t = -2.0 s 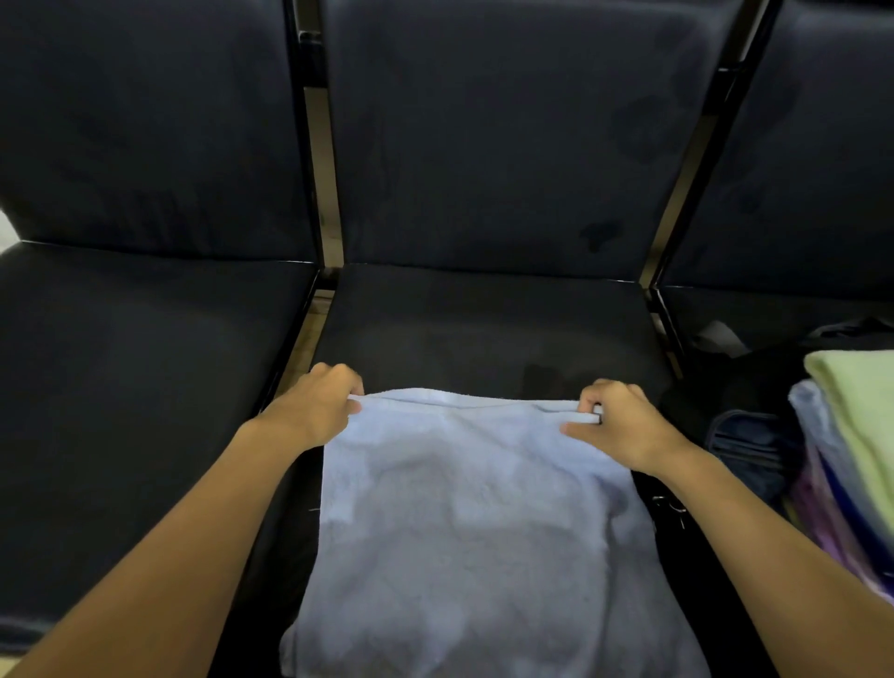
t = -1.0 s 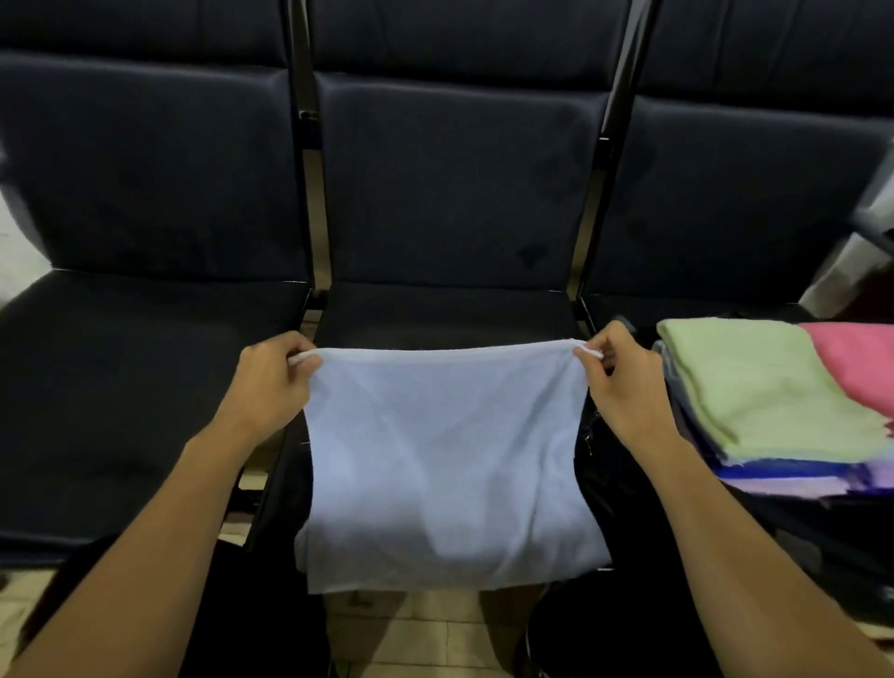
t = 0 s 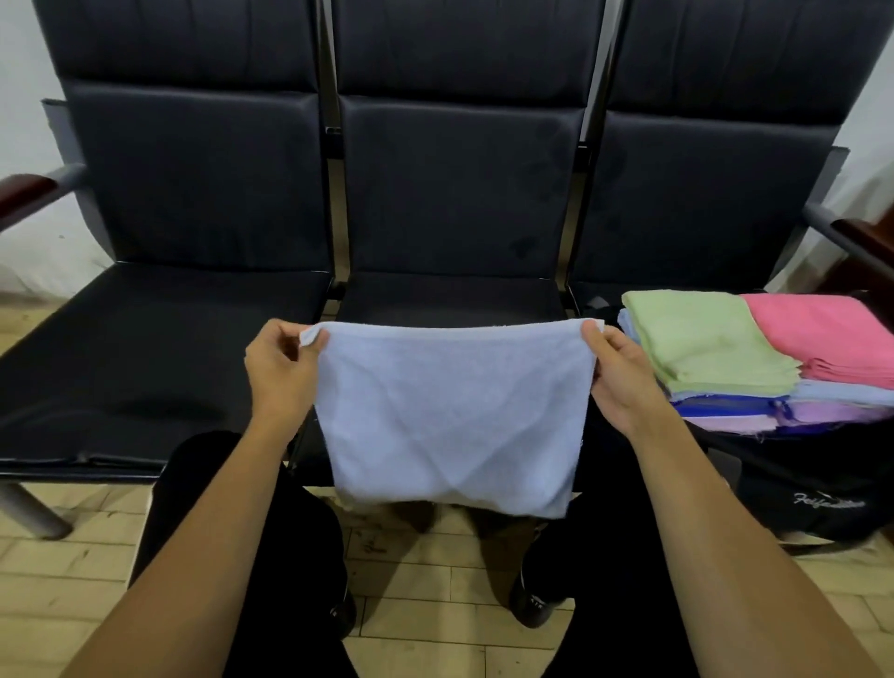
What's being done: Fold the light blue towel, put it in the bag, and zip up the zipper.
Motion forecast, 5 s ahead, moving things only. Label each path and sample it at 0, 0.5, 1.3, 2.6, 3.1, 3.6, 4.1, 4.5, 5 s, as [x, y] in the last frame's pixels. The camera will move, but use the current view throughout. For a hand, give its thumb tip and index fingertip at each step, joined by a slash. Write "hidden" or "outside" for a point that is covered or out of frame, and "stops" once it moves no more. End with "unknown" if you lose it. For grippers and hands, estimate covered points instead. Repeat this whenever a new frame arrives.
light blue towel: [453, 415] [445, 432] [464, 463] [440, 440] [420, 426] [458, 435] [449, 438] [458, 394] [463, 383]
left hand: [319, 331]/[315, 335] [317, 332]/[310, 339] [458, 409]/[462, 386] [426, 398]/[425, 376] [395, 333]/[416, 338] [400, 338]/[438, 357] [426, 383]/[438, 389] [404, 385]/[419, 373] [407, 355]/[413, 380]
right hand: [587, 322]/[572, 330] [587, 332]/[579, 336] [462, 381]/[452, 377] [506, 380]/[499, 377] [460, 411]/[443, 403] [487, 371]/[467, 371] [499, 369]/[479, 373] [498, 379]/[499, 371] [533, 359]/[553, 389]

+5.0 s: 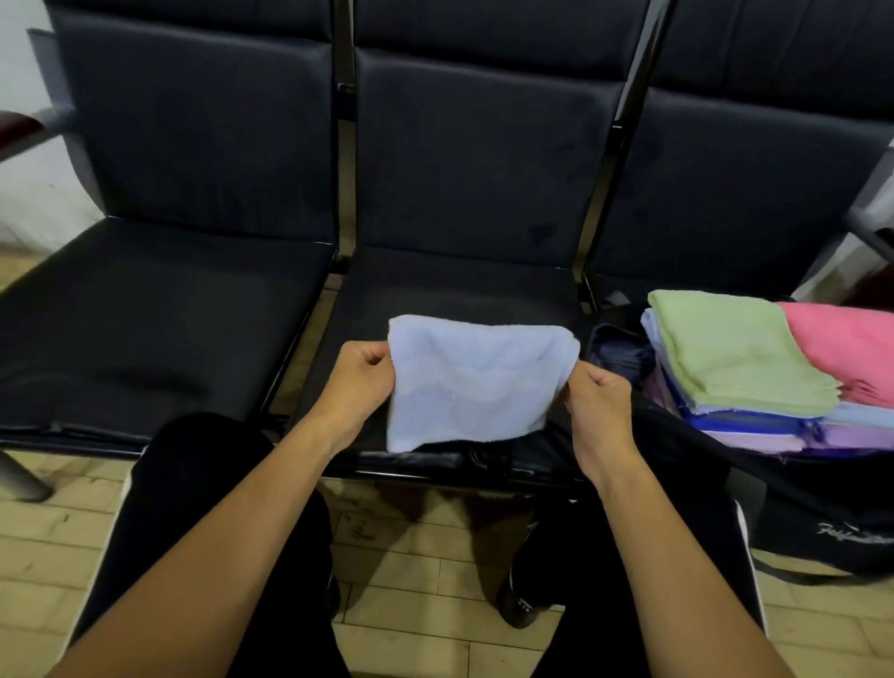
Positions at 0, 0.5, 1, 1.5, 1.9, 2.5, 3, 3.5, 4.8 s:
light blue towel: [475, 380] [469, 379] [504, 399] [668, 374] [874, 369] [798, 344] [787, 339] [817, 346] [817, 346]
black duffel bag: [775, 482] [775, 482] [775, 482] [775, 482] [775, 482] [775, 482] [775, 482] [751, 493] [750, 488]
left hand: [415, 345]/[419, 373] [400, 342]/[421, 320] [424, 338]/[432, 326] [558, 329]/[562, 282] [751, 344]/[738, 255] [721, 342]/[701, 289] [619, 341]/[642, 310] [677, 254]/[664, 265] [846, 245]/[829, 245]
right hand: [553, 359]/[575, 396] [534, 373]/[524, 353] [557, 379]/[542, 362] [692, 349]/[664, 335] [806, 370]/[857, 311] [770, 314]/[781, 291] [703, 329]/[722, 300] [698, 330]/[719, 301] [740, 326]/[790, 319]

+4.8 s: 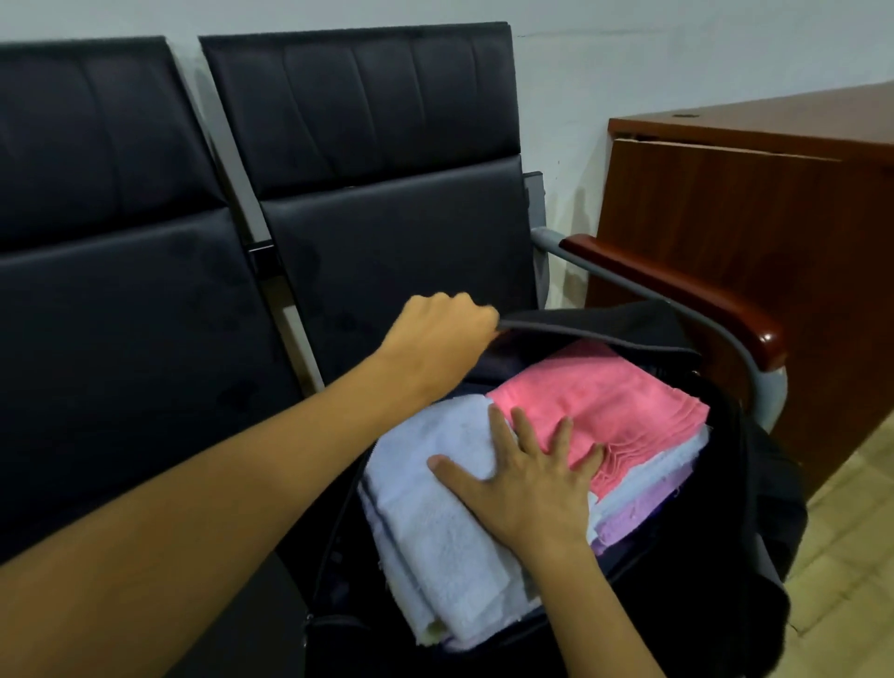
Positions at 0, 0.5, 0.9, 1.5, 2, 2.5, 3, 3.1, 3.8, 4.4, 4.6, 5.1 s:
black duffel bag: [601, 559] [571, 557] [550, 586] [545, 578] [555, 557] [550, 544] [550, 534] [550, 534] [555, 530] [559, 530] [562, 524] [567, 515]
left hand: [485, 315]/[474, 318] [430, 445]/[449, 447] [451, 507]/[443, 505] [480, 620]/[455, 632] [536, 663]/[505, 675] [507, 634]/[473, 668] [502, 583]/[491, 619] [494, 572]/[485, 609] [255, 557]/[265, 577] [249, 639]/[280, 636] [254, 627]/[276, 644] [260, 598]/[264, 632]
right hand: [438, 459]/[502, 399] [446, 456]/[504, 410] [579, 476]/[579, 486] [639, 598]/[620, 577] [684, 582]/[671, 579] [731, 524]/[704, 527] [761, 506]/[718, 501] [756, 505]/[716, 493] [365, 542]/[386, 486] [216, 621]/[239, 546] [218, 659]/[235, 576] [248, 639]/[266, 623]

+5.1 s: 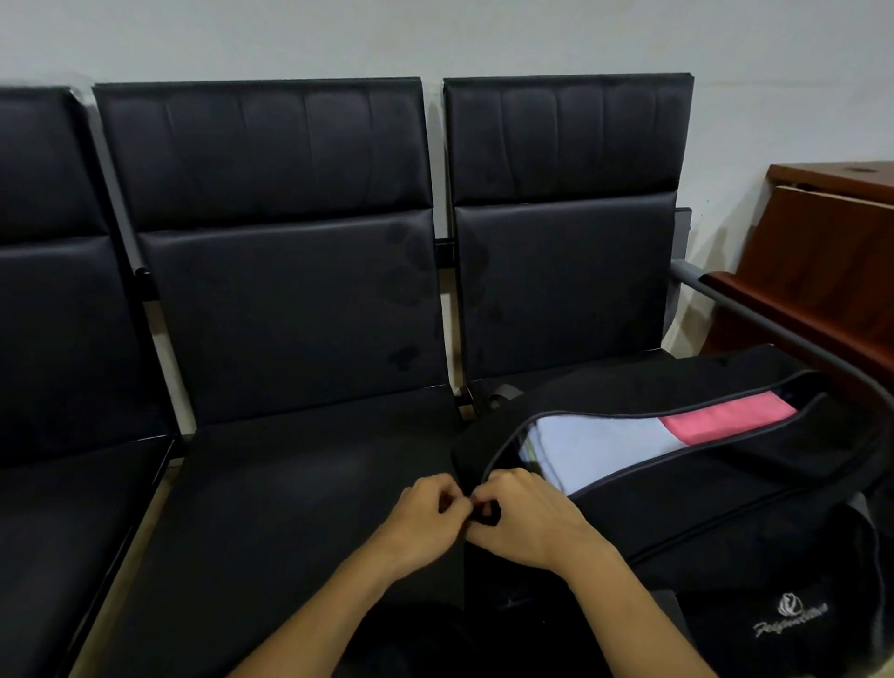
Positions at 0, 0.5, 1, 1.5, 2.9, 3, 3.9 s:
black duffel bag: [677, 524] [679, 525] [683, 523] [702, 526] [724, 524] [720, 524] [717, 518]
left hand: [465, 496]/[467, 520] [472, 540]/[463, 500] [464, 530]/[473, 515] [469, 522]/[471, 517] [694, 444]/[693, 434] [692, 457]/[694, 448] [776, 458]/[791, 439]
right hand: [461, 519]/[464, 516] [462, 508]/[461, 513] [516, 470]/[510, 449] [591, 445]/[595, 414] [702, 454]/[702, 441] [746, 445]/[731, 439] [839, 449]/[824, 437]

